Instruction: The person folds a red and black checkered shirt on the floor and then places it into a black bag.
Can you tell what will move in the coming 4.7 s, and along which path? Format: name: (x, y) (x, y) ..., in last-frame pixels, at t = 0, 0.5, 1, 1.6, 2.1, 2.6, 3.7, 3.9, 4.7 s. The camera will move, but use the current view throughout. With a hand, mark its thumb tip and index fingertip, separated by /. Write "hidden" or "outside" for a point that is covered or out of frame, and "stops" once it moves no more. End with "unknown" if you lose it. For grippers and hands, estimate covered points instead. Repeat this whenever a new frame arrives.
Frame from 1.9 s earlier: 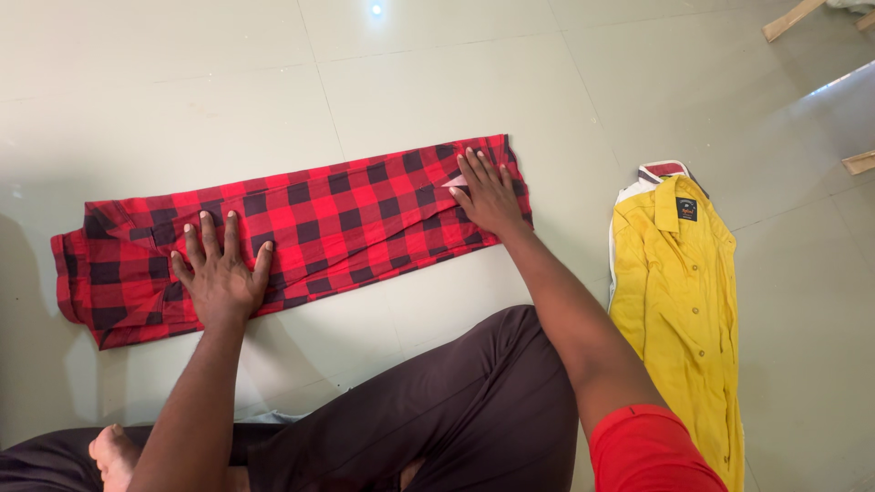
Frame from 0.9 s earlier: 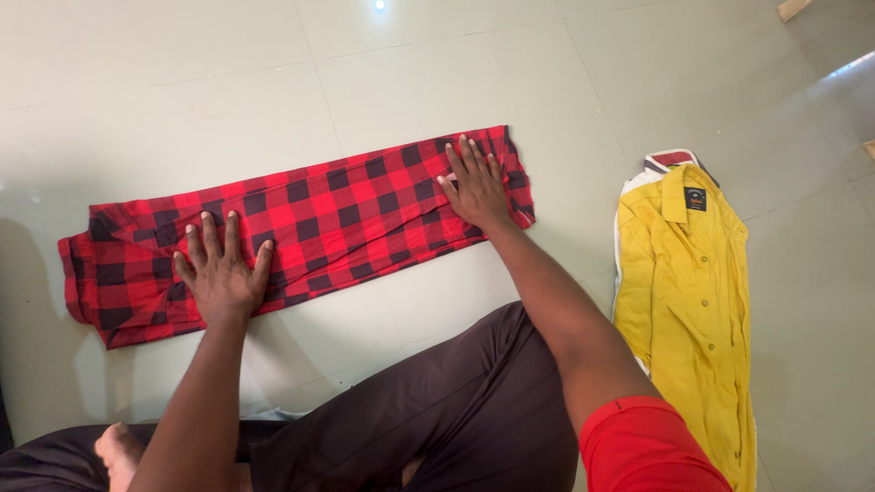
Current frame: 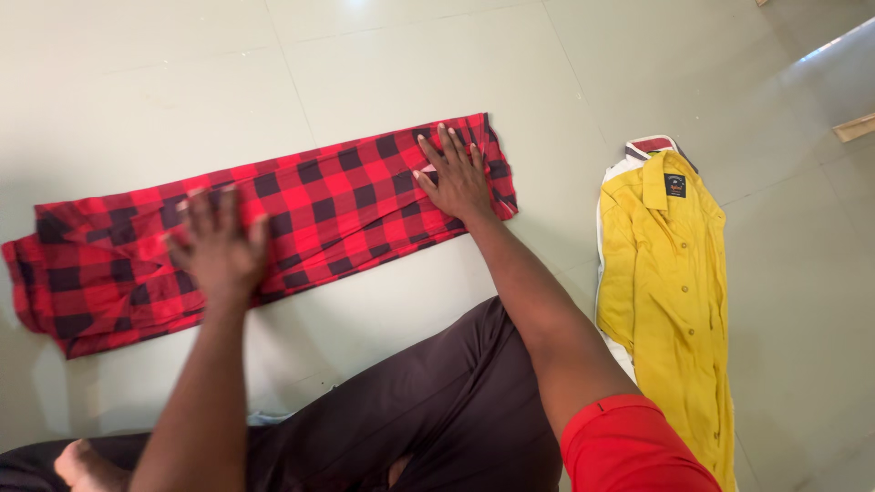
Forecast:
left hand: (260, 216)/(222, 188) (189, 237)/(139, 211) (214, 208)/(155, 183) (271, 191)/(243, 159) (185, 222)/(145, 192) (185, 218)/(145, 188) (182, 220)/(146, 190) (183, 220)/(147, 191) (290, 222)/(257, 182)
right hand: (417, 176)/(423, 135) (392, 170)/(404, 131) (372, 180)/(376, 140) (373, 181)/(378, 140) (377, 180)/(379, 140) (376, 181)/(378, 142) (378, 181)/(381, 144) (380, 181)/(381, 143) (353, 192)/(353, 151)

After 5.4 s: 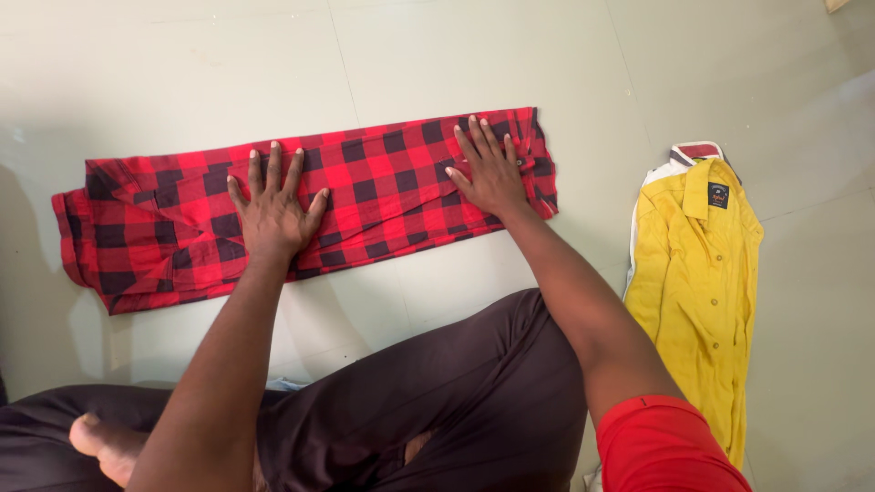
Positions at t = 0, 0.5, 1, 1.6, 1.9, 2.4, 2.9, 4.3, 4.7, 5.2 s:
red and black checkered shirt: (323, 202) (312, 198) (309, 199) (310, 196) (305, 195) (304, 195) (302, 194) (314, 199) (320, 199) (312, 197)
left hand: (326, 191)/(297, 149) (199, 196)/(155, 162) (470, 212)/(450, 161) (274, 217)/(234, 176) (272, 217)/(233, 175) (273, 215)/(236, 175) (272, 211)/(235, 170) (263, 216)/(226, 176) (238, 190)/(192, 155) (187, 180)/(123, 154)
right hand: (449, 171)/(459, 126) (448, 169)/(456, 123) (446, 165)/(453, 122) (421, 161)/(436, 114) (405, 196)/(407, 152) (449, 178)/(454, 138) (441, 164)/(453, 132) (445, 141)/(464, 105) (413, 176)/(415, 137) (415, 173)/(417, 135)

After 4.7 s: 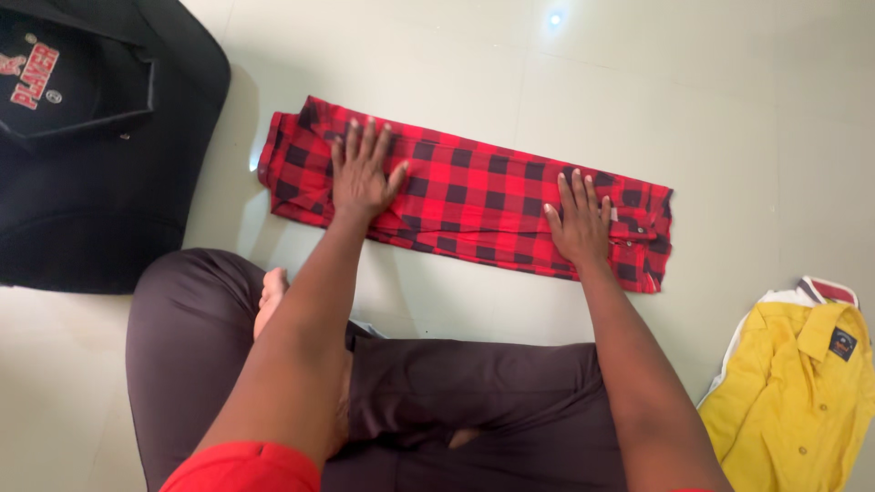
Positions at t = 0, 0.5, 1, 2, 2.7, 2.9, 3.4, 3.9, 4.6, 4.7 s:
red and black checkered shirt: (462, 197) (456, 192) (451, 201) (452, 193) (452, 198) (443, 196) (426, 185) (402, 182) stops
left hand: (407, 164)/(384, 125) (371, 143)/(336, 107) (451, 187)/(438, 137) (466, 215)/(452, 171) (466, 216)/(451, 171) (482, 207)/(468, 162) (495, 171)/(507, 171) (465, 182)/(487, 184) (449, 181)/(458, 175) (447, 181)/(454, 173)
right hand: (547, 207)/(563, 175) (551, 206)/(566, 174) (676, 214)/(673, 207) (624, 224)/(651, 221) (625, 231)/(634, 219) (624, 232)/(634, 221) (559, 186)/(583, 165) (572, 201)/(576, 202) (514, 186)/(538, 162) (522, 178)/(547, 155)

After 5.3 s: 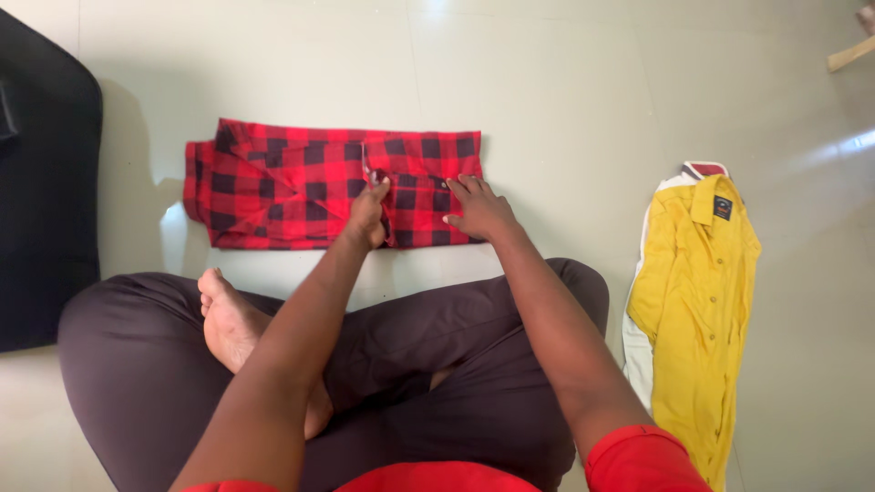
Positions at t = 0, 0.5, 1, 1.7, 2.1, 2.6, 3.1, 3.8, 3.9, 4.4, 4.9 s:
left hand: (389, 179)/(395, 171) (390, 156)/(390, 156) (392, 154)/(393, 162) (392, 162)/(378, 169) (391, 149)/(370, 151) (394, 187)/(382, 184) (399, 195)/(394, 150) (426, 202)/(394, 155) (424, 199)/(390, 154) (395, 188)/(363, 148) (410, 198)/(380, 157)
right hand: (446, 220)/(451, 179) (441, 156)/(443, 142) (421, 148)/(424, 143) (488, 136)/(493, 129) (488, 137)/(494, 138) (476, 186)/(484, 186) (454, 168)/(470, 141) (466, 144)/(482, 127) (488, 139)/(491, 131) (460, 170)/(475, 148) (509, 156)/(500, 167)

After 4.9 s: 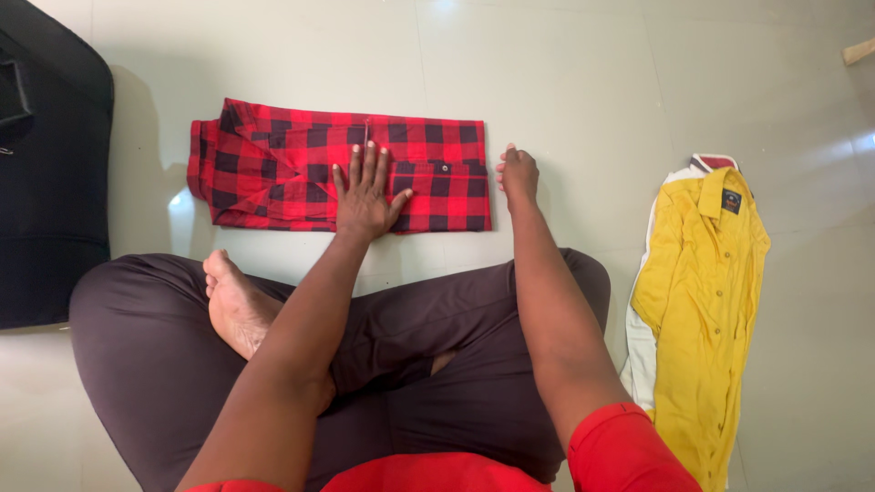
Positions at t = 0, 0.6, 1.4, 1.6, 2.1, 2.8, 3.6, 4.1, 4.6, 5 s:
red and black checkered shirt: (340, 169) (338, 169) (337, 166) (334, 167) (333, 168) (341, 168) (396, 167) (398, 159) (385, 155) (390, 157)
left hand: (410, 188)/(380, 147) (388, 172)/(352, 138) (365, 203)/(366, 204) (384, 212)/(383, 210) (388, 190)/(384, 187) (375, 185)/(356, 167) (418, 176)/(399, 151) (346, 148)/(383, 149) (298, 146)/(355, 134) (345, 147)/(331, 136)
right hand: (510, 149)/(501, 160) (469, 161)/(480, 163) (403, 203)/(406, 197) (411, 190)/(415, 186) (416, 175)/(421, 170) (479, 156)/(474, 154) (523, 148)/(523, 148) (418, 116)/(425, 111) (412, 153)/(419, 128) (425, 145)/(436, 123)

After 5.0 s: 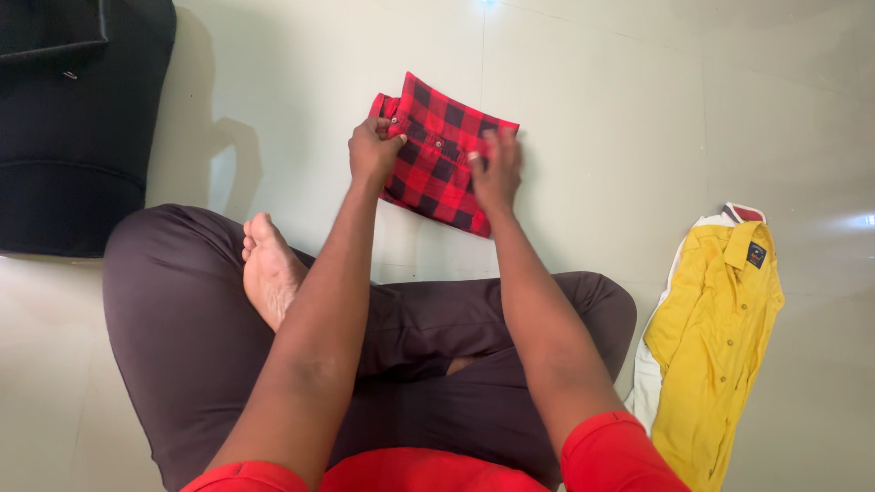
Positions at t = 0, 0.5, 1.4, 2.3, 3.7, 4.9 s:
red and black checkered shirt: (442, 156) (446, 145) (439, 171) (428, 185) (422, 197) (427, 205)
left hand: (401, 137)/(388, 122) (407, 145)/(402, 134) (387, 107)/(366, 119) (373, 221)/(362, 208) (375, 128)/(358, 122) (401, 144)/(403, 120)
right hand: (478, 150)/(494, 131) (499, 139)/(494, 125) (453, 229)/(478, 214) (473, 245)/(485, 232) (448, 220)/(472, 203) (475, 166)/(479, 135)

